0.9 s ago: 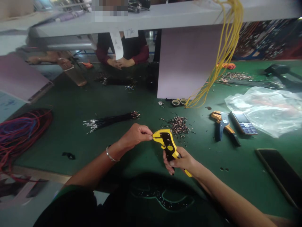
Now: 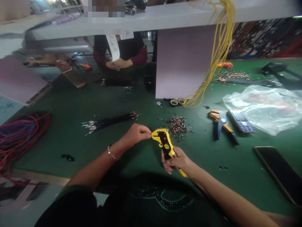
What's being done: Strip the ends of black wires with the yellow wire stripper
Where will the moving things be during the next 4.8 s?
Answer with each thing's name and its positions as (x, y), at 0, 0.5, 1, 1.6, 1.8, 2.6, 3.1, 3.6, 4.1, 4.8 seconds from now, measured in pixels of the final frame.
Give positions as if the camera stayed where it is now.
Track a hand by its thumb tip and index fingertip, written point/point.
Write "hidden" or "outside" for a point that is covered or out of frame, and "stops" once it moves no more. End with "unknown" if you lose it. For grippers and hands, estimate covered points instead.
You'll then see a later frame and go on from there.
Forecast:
yellow and black wire stripper: (167, 146) (165, 147) (166, 144) (167, 144) (168, 143) (183, 133) (172, 141) (172, 143) (170, 142) (173, 140)
short black wire: (151, 135) (152, 133) (152, 132) (152, 132) (152, 132) (146, 128) (150, 132) (152, 132) stops
left hand: (151, 136)/(152, 137) (151, 134)/(151, 136) (151, 133)/(151, 135) (151, 133)/(150, 134) (151, 133)/(151, 135) (146, 127)/(145, 128) (150, 131)/(147, 132) (151, 132)/(151, 133) (149, 132)/(150, 135) (151, 133)/(152, 137)
right hand: (166, 164)/(165, 159) (168, 164)/(163, 155) (170, 163)/(165, 153) (172, 163)/(165, 152) (172, 162)/(165, 151) (186, 154)/(181, 142) (174, 160)/(166, 146) (176, 164)/(165, 150) (174, 164)/(164, 149) (172, 154)/(164, 143)

